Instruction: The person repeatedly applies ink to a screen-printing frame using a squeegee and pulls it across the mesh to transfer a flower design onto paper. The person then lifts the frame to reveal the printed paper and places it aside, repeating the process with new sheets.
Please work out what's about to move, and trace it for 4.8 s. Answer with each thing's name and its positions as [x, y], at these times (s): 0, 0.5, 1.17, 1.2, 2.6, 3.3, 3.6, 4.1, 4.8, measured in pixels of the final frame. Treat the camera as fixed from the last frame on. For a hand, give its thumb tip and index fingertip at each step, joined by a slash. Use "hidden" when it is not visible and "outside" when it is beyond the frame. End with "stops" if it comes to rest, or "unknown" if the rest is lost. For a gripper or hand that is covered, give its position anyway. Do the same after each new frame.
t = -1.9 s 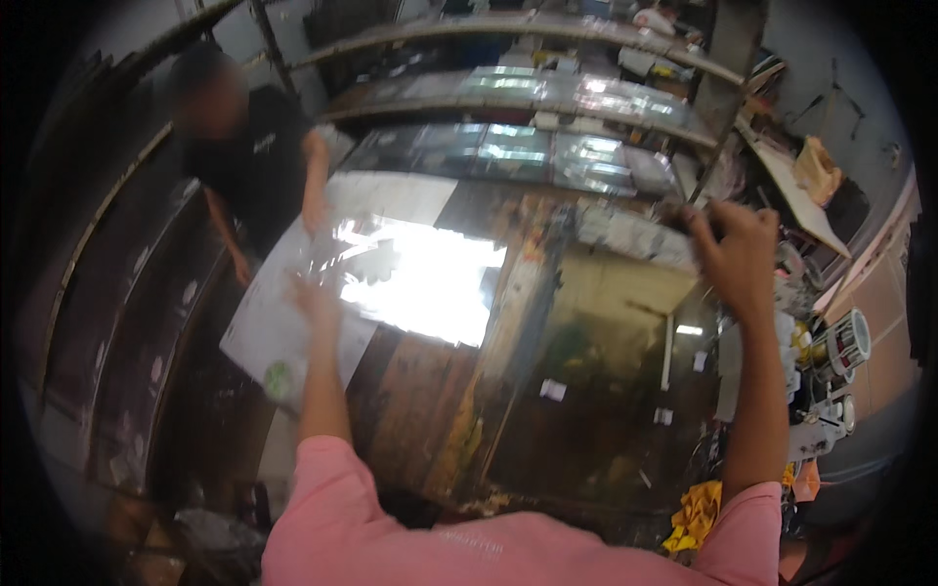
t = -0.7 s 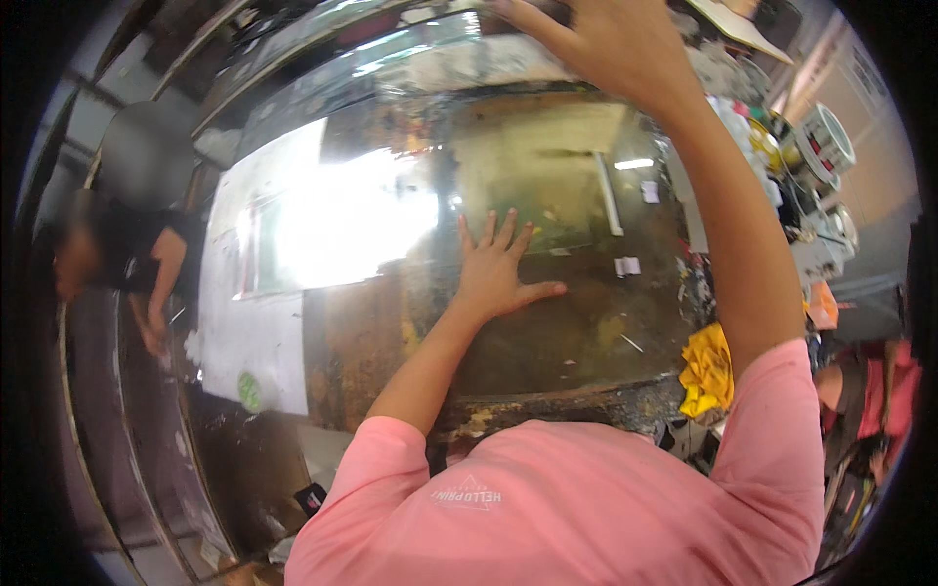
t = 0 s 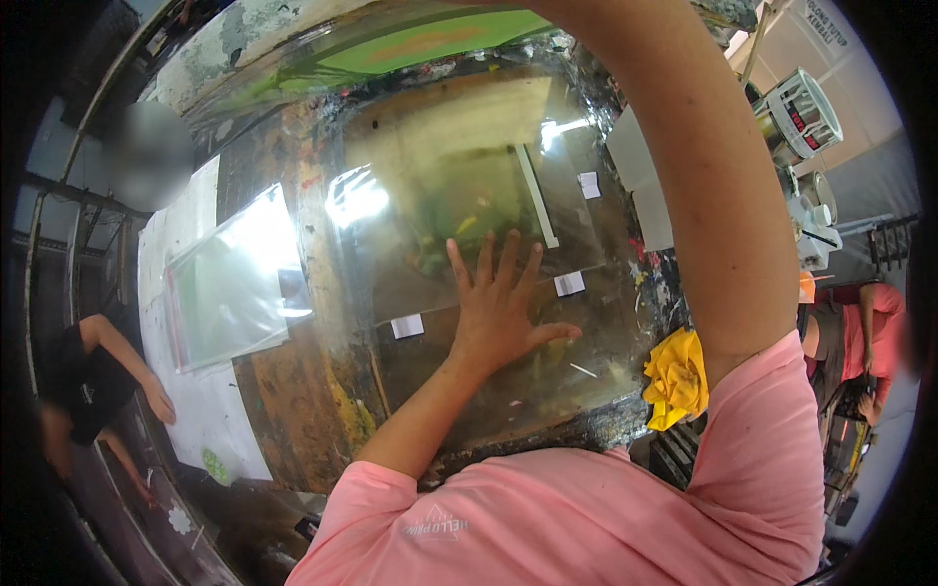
hinged screen-printing frame: [418, 32] [410, 104] [471, 197] [468, 197] [423, 145] [346, 96] [341, 103] [334, 100] [376, 57]
wooden squeegee: [378, 18] [391, 37] [492, 234] [486, 210] [474, 104] outside [404, 1] outside [295, 2]
clear plastic sheet: [469, 220] [449, 244] [449, 244] [449, 244] [449, 244] [208, 322] [126, 438] stops
clear plastic sheet: hidden hidden hidden hidden hidden hidden hidden [228, 313] [415, 218]
left hand: [572, 332]/[536, 243] [374, 249]/[313, 196] [453, 350]/[380, 296] [454, 351]/[378, 295] [413, 281]/[304, 230] [263, 315]/[235, 300] [187, 336]/[162, 327] [274, 282]/[267, 259] [534, 320]/[484, 236]
right hand: outside [356, 43]/[457, 29] [477, 259]/[477, 229] [469, 238]/[473, 211] [393, 125]/[449, 87] outside [367, 10]/outside outside outside

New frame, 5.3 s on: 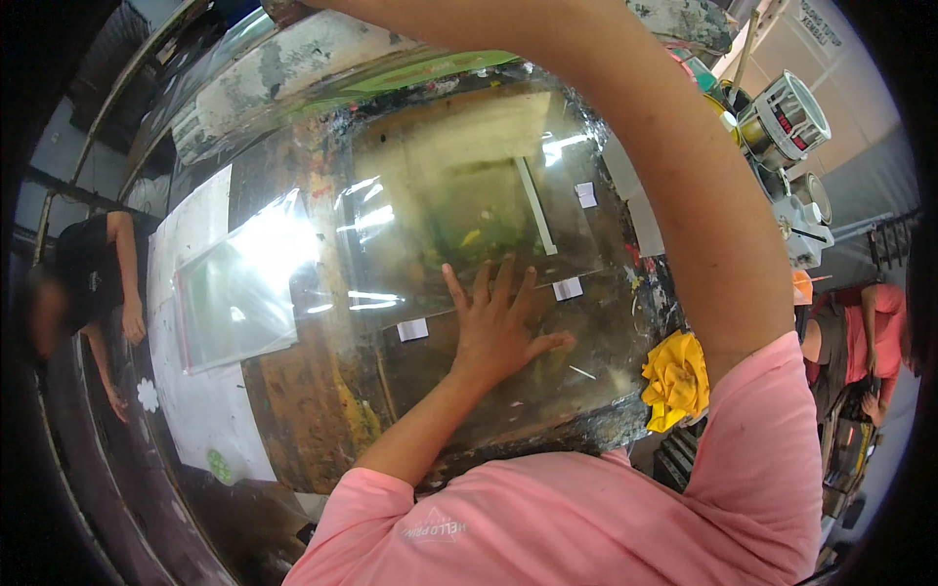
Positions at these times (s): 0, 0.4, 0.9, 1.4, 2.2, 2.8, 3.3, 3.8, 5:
hinged screen-printing frame: [410, 51] [413, 70] [454, 202] [476, 205] [472, 198] [439, 156] [356, 64] [352, 102] [401, 86]
wooden squeegee: [293, 10] [404, 133] [494, 248] [493, 229] [493, 212] [451, 119] [424, 63] [399, 15] [335, 28]
clear plastic sheet: [469, 227] [469, 235] hidden hidden hidden [449, 254] [437, 209] [245, 277] [245, 277]
left hand: [566, 340]/[530, 267] [568, 339]/[535, 270] [432, 323]/[370, 269] [455, 358]/[386, 305] [454, 345]/[370, 299] [413, 289]/[307, 239] [363, 271]/[328, 251] [189, 361]/[165, 357] [575, 318]/[523, 237]
right hand: outside outside [473, 274]/[491, 245] [479, 254]/[475, 225] [464, 242]/[481, 219] [388, 138]/[445, 93] outside/[443, 2] [360, 33]/[448, 1] [295, 39]/[438, 13]

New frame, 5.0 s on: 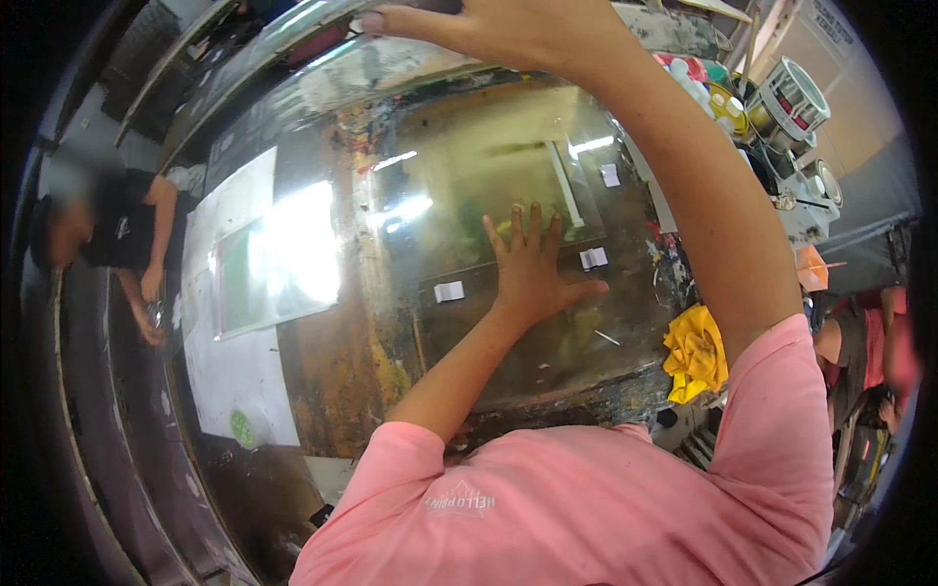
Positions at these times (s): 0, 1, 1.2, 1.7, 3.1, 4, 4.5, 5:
hinged screen-printing frame: [454, 62] [460, 71] [479, 138] [508, 179] [492, 136] [410, 75] [406, 80] [421, 69]
wooden squeegee: [403, 15] [479, 93] [494, 111] [539, 260] [525, 126] [447, 9] [460, 7] [444, 5]
clear plastic sheet: [491, 198] [503, 213] [494, 228] [494, 228] [494, 228] [303, 208] [178, 267] [178, 267]
clear plastic sheet: hidden hidden hidden hidden hidden hidden [266, 286] [297, 260]
left hand: [600, 289]/[552, 214] [600, 284]/[557, 220] [431, 219]/[385, 188] [487, 319]/[420, 265] [458, 240]/[382, 202] [281, 259]/[258, 240] [316, 289]/[297, 275] [382, 259]/[369, 242]
right hand: [376, 18]/[480, 9] outside [443, 123]/[480, 54] [526, 282]/[521, 256] [480, 148]/[509, 121] [420, 14]/[492, 5] [432, 5]/outside [410, 22]/[471, 5]

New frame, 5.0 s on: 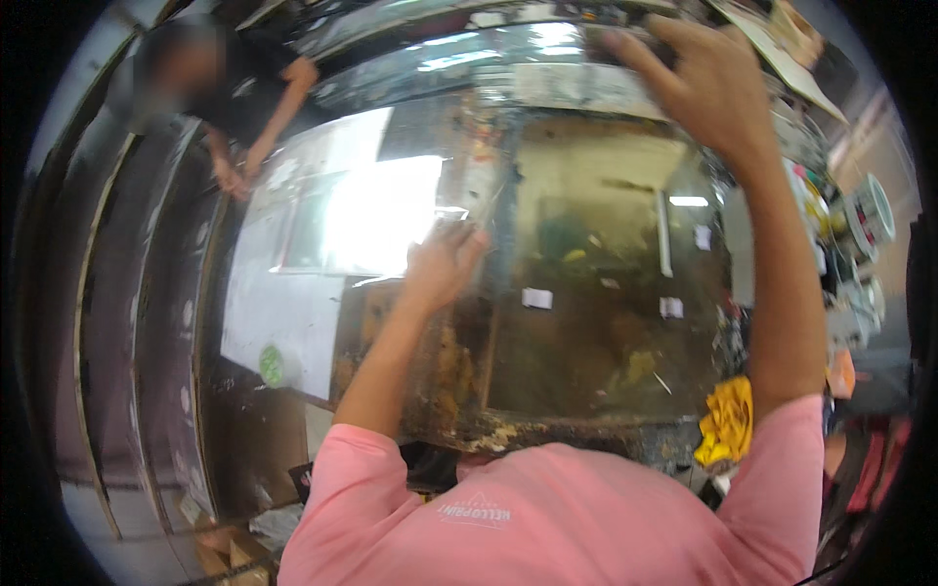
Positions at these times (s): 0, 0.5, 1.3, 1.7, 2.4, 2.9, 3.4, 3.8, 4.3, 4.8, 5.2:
hinged screen-printing frame: [601, 91] [631, 95] [621, 90] [620, 205] [617, 214] [618, 208] [642, 181] [632, 77] [581, 86] [580, 89] [605, 75]
wooden squeegee: [638, 44] [589, 40] [632, 227] [635, 281] [616, 137] [631, 257] [671, 179] [658, 116] [632, 40] [646, 46] [643, 34]
clear plastic sheet: [410, 220] [619, 225] [622, 245] [622, 245] [622, 245] [622, 245] [622, 245] [619, 213] [425, 180] [278, 190] [278, 190]
clear plastic sheet: hidden hidden hidden hidden hidden hidden hidden hidden hidden [360, 232] [450, 216]
left hand: [478, 248]/[466, 228] [669, 337]/[655, 255] [635, 262]/[585, 202] [562, 314]/[519, 258] [562, 335]/[508, 269] [564, 326]/[508, 265] [565, 252]/[488, 195] [572, 295]/[524, 242] [386, 219]/[365, 196] [402, 260]/[394, 253] [514, 280]/[488, 233]
right hand: [612, 48]/[654, 52] [603, 30]/[668, 66] [604, 30]/[662, 64] [615, 295]/[626, 279] [592, 141]/[609, 136] [606, 270]/[622, 254] [623, 182]/[653, 167] [615, 22]/[670, 57] [624, 38]/[654, 36] [631, 54]/[669, 61] [616, 36]/[665, 58]

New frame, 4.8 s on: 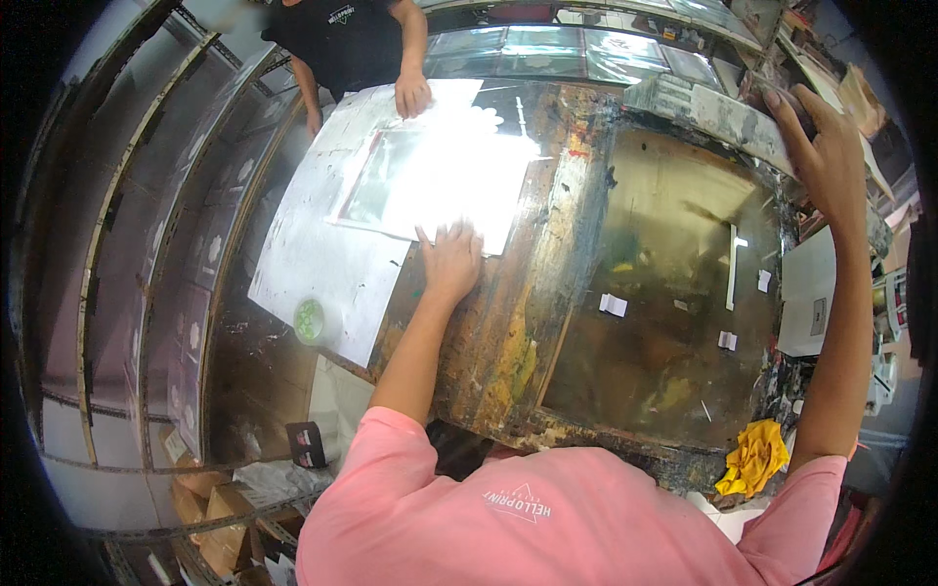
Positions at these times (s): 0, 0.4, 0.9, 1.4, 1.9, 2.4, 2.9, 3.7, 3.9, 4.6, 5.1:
hinged screen-printing frame: [711, 117] [739, 114] [761, 140] [767, 146] [735, 122] [707, 235] [692, 238] [700, 233] [716, 235] [761, 99] [720, 115]
wooden squeegee: [777, 100] [778, 89] hidden hidden hidden [716, 288] [698, 230] [698, 310] [714, 298] [756, 191] [773, 97]
clear plastic sheet: [432, 198] [539, 203] [676, 250] [681, 259] [671, 252] hidden hidden hidden hidden [690, 238] [492, 155]
left hand: [472, 237]/[462, 227] [589, 282]/[567, 229] [710, 370]/[713, 287] [713, 381]/[723, 299] [720, 376]/[728, 298] [637, 320]/[600, 248] [609, 345]/[588, 279] [623, 330]/[586, 266] [639, 303]/[595, 243] [644, 253]/[608, 198] [454, 184]/[415, 161]
right hand: [768, 104]/[788, 117] [761, 84]/[787, 114] [763, 80]/[787, 115] [768, 58]/[791, 96] [755, 75]/[789, 112] [696, 298]/[706, 291] [673, 239]/[683, 222] [676, 311]/[696, 295] [698, 296]/[722, 277] [771, 44]/[795, 88] [769, 89]/[789, 113]

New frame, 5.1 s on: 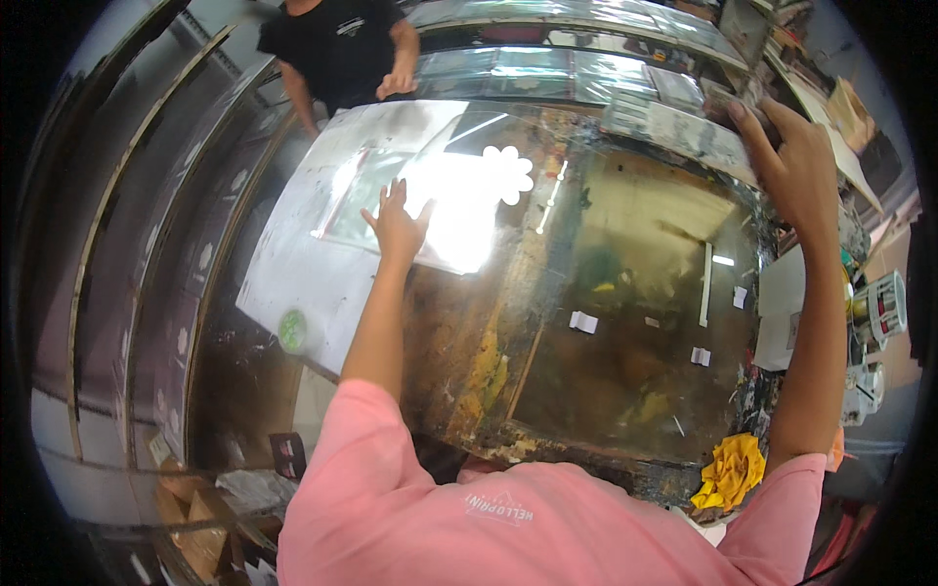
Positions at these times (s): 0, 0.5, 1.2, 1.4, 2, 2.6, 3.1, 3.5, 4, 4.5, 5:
hinged screen-printing frame: [686, 135] [682, 128] [717, 163] [734, 161] [732, 160] [708, 213] [669, 256] [669, 260] [673, 252] [712, 221] [736, 116]
wooden squeegee: [740, 114] [753, 106] [733, 125] [737, 117] [736, 158] [733, 195] [660, 334] [680, 190] [675, 303] [744, 224] [758, 79]
clear plastic sheet: [472, 176] [444, 169] [444, 169] [444, 169] hidden hidden hidden hidden hidden hidden hidden
clear plastic sheet: hidden [412, 219] [580, 244] [653, 254] [656, 276] [665, 288] [665, 288] [665, 288] [665, 288] [665, 288] [661, 248]
left hand: [436, 203]/[399, 180] [458, 260]/[442, 252] [612, 346]/[600, 272] [663, 371]/[662, 294] [658, 390]/[667, 317] [637, 261]/[593, 189] [594, 358]/[562, 282] [592, 362]/[560, 280] [594, 350]/[559, 277] [628, 284]/[572, 209] [604, 253]/[572, 213]
right hand: [734, 106]/[758, 129] [744, 100]/[769, 106] [720, 120]/[753, 148] [725, 106]/[747, 133] [722, 76]/[761, 121] [702, 190]/[743, 144] [638, 347]/[649, 324] [657, 189]/[672, 186] [651, 305]/[666, 288] [710, 214]/[738, 209] [733, 70]/[762, 103]

